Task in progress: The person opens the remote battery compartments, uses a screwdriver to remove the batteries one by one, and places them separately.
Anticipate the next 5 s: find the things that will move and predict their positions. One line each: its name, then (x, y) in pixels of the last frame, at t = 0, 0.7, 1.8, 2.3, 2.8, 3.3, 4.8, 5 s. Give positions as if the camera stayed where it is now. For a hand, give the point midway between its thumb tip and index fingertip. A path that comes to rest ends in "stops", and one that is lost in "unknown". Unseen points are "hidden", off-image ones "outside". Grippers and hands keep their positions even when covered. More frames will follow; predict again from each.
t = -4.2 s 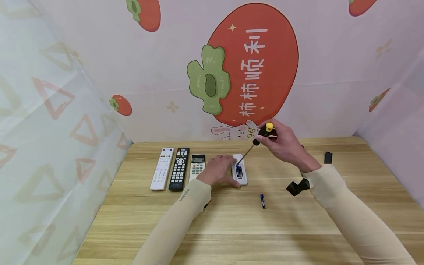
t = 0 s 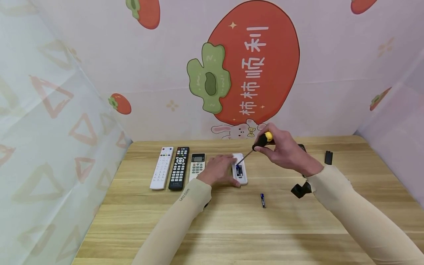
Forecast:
black and yellow screwdriver: (256, 147) (254, 149) (249, 141) (244, 137) (243, 133) (245, 130) stops
right hand: (255, 145) (251, 148) (246, 137) (240, 128) (238, 124) (239, 120) (243, 119) (243, 117)

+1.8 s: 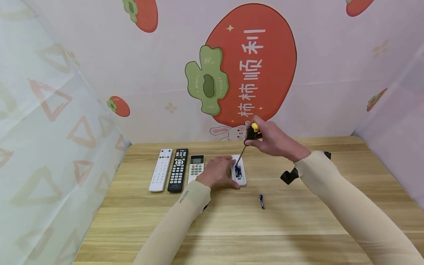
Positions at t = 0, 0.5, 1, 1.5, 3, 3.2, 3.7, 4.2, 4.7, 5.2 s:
black and yellow screwdriver: (247, 143) (242, 138) (241, 135) (244, 132) (245, 131) (245, 130) (248, 129) stops
right hand: (244, 138) (238, 130) (236, 125) (238, 121) (241, 120) (241, 119) (245, 118) stops

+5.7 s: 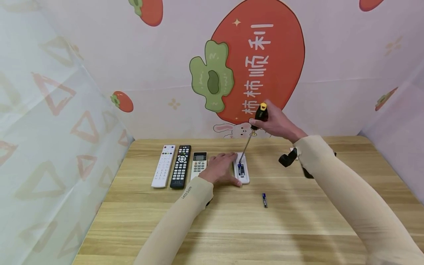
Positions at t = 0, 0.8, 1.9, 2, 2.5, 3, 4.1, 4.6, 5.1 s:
black and yellow screwdriver: (254, 129) (262, 131) (274, 145) (277, 148) (284, 167) (287, 170) stops
right hand: (252, 117) (261, 119) (263, 128) (264, 134) (270, 159) (272, 163) stops

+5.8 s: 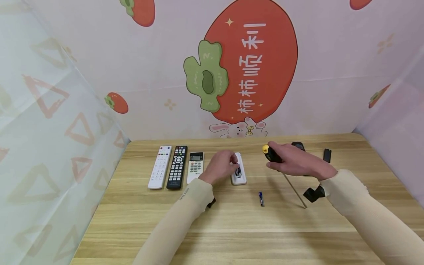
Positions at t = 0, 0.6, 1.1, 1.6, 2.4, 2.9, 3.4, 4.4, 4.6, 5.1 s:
black and yellow screwdriver: (281, 169) (282, 169) (283, 169) (283, 170) (281, 171) (280, 170) (280, 171) (274, 162) (272, 157) (262, 149)
blue and silver battery: (237, 167) (248, 168) (256, 173) (256, 179) (256, 200) stops
left hand: (235, 165) (246, 162) (254, 168) (254, 175) (254, 195) (255, 195) (256, 194) (235, 170) (235, 171) unknown
right hand: (266, 162) (267, 161) (268, 161) (268, 162) (265, 163) (264, 163) (264, 163) (262, 155) (261, 151) (257, 142)

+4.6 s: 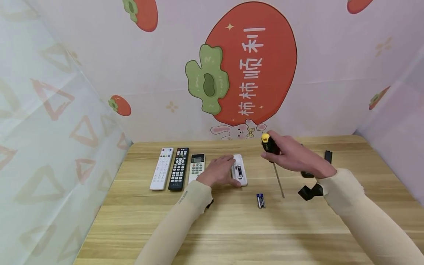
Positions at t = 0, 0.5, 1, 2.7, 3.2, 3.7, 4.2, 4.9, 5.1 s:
black and yellow screwdriver: (272, 158) (262, 151) (255, 151) stops
right hand: (261, 152) (257, 144) (251, 145) (249, 145) stops

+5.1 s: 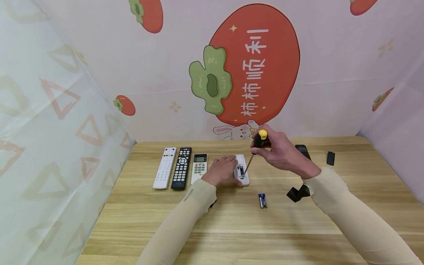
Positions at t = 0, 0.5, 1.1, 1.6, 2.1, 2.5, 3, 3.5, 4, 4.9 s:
black and yellow screwdriver: (255, 151) (252, 153) (254, 148) (250, 149) (247, 161) (250, 169) (251, 167) (252, 161) (255, 151) (256, 144)
right hand: (250, 146) (247, 150) (249, 142) (244, 143) (242, 161) (244, 174) (247, 170) (249, 162) (252, 147) (252, 139)

